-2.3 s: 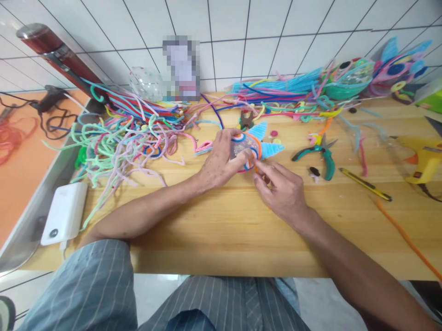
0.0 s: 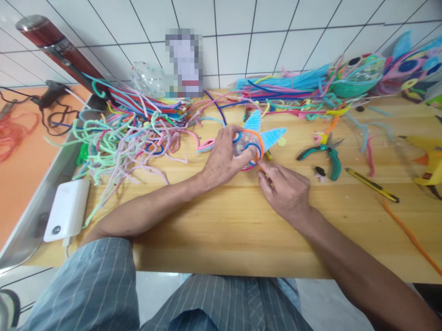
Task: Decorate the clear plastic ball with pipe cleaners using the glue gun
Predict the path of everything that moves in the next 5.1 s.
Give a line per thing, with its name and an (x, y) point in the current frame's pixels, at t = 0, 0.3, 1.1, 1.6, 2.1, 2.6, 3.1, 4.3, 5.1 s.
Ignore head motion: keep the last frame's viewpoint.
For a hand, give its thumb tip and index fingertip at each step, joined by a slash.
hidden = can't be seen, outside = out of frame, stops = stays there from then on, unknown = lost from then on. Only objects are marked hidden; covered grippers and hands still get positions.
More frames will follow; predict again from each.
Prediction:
clear plastic ball with blue pipe-cleaner ears: (247, 148) (247, 148) (252, 152) (257, 152) (253, 154) (245, 163) (242, 164) (244, 164) (250, 160)
long orange pipe cleaner: (261, 167) (260, 167) (266, 163) (274, 155) (284, 146) (295, 136) (290, 134) (307, 145) (286, 164)
left hand: (251, 150)/(243, 133) (252, 149)/(241, 133) (258, 152)/(242, 133) (260, 149)/(246, 143) (256, 129)/(238, 150) (240, 115)/(243, 143) (248, 178)/(255, 150) (249, 177)/(256, 155) (256, 168)/(256, 146)
right hand: (261, 171)/(255, 163) (261, 172)/(254, 161) (267, 168)/(260, 160) (272, 164)/(268, 156) (265, 168)/(263, 159) (262, 173)/(255, 166) (259, 174)/(249, 171) (262, 172)/(254, 174) (266, 166)/(260, 166)

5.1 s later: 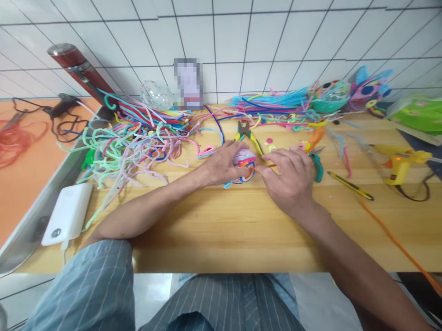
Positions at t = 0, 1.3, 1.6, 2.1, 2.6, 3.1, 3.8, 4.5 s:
teal-handled pliers: (317, 165) hidden (357, 157) (315, 215) (312, 217) (307, 209) (270, 180) (268, 179)
long orange pipe cleaner: (274, 166) (291, 140) (292, 138) (293, 140) (291, 139) (294, 142) (289, 145) (293, 143)
short orange pipe cleaner: (316, 137) hidden (330, 142) (287, 197) (287, 197) (290, 189) hidden hidden

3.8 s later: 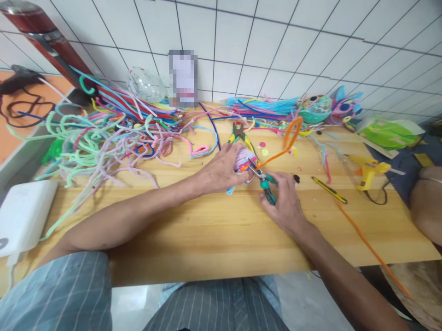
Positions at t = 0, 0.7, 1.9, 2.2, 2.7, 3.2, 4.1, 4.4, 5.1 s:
teal-handled pliers: (264, 183) (262, 182) (259, 183) (259, 183) (261, 182) (300, 158) (299, 168) stops
long orange pipe cleaner: (285, 150) (288, 149) (285, 148) (288, 148) (275, 206) (238, 205) (240, 211) stops
right hand: (263, 192)/(265, 173) (260, 189)/(264, 172) (257, 188)/(264, 172) (257, 188)/(263, 174) (256, 188)/(261, 175) (289, 165)/(299, 160) (249, 177)/(255, 174) (248, 177)/(254, 174) (247, 180)/(251, 176)

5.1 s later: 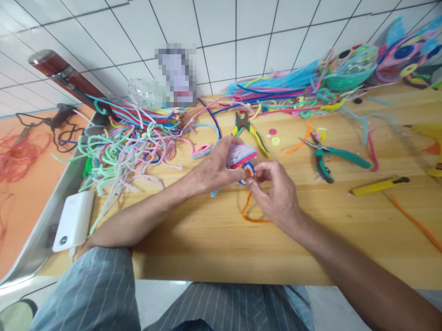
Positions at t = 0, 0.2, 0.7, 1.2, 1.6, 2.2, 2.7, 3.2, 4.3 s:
clear plastic ball with blue pipe-cleaner ears: (242, 163) (242, 163) (242, 163) (242, 161) (241, 161) (241, 161) (241, 162) (240, 162) (251, 158)
long orange pipe cleaner: (244, 213) (245, 214) (244, 213) (261, 212) (261, 184) (260, 133) stops
right hand: (250, 178)/(254, 173) (251, 178)/(254, 173) (250, 178)/(253, 174) (259, 177)/(263, 168) (338, 78)/(352, 58) (248, 175)/(244, 164) (247, 176)/(243, 164) (245, 176)/(243, 165) (269, 156)/(268, 141)

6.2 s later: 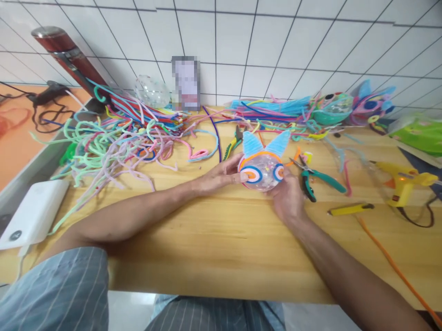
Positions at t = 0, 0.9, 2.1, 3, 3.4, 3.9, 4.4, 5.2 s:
clear plastic ball with blue pipe-cleaner ears: (261, 170) (259, 172) (253, 172) stops
yellow glue gun: (405, 180) (405, 180) (405, 180) (410, 176) (390, 174) (368, 183) (324, 199) (295, 198)
left hand: (251, 178)/(262, 156) (253, 188)/(260, 158) (247, 189)/(254, 167) (252, 189)/(257, 172) (252, 189)/(256, 176) (253, 190)/(260, 171) (253, 190)/(262, 168) (255, 190)/(262, 168)
right hand: (281, 165)/(273, 170) (281, 169)/(271, 172) (258, 181)/(267, 166) (393, 184)/(409, 184) (379, 179)/(403, 184) unknown

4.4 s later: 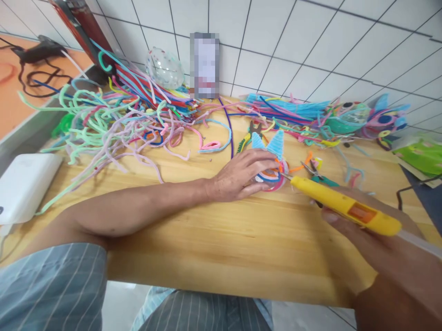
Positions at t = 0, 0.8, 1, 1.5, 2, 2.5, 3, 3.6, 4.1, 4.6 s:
yellow glue gun: (349, 208) (320, 203) (323, 204) (322, 203) (321, 202) (328, 206) (329, 206) (330, 208) (331, 207) (327, 206)
right hand: (325, 211)/(321, 196) (311, 208)/(308, 198) (312, 209)/(311, 200) (310, 209)/(312, 200) (310, 208)/(312, 201) (312, 210)/(316, 204) (313, 210)/(317, 204) (315, 213)/(320, 207) (314, 212)/(318, 207) (313, 211)/(316, 204)

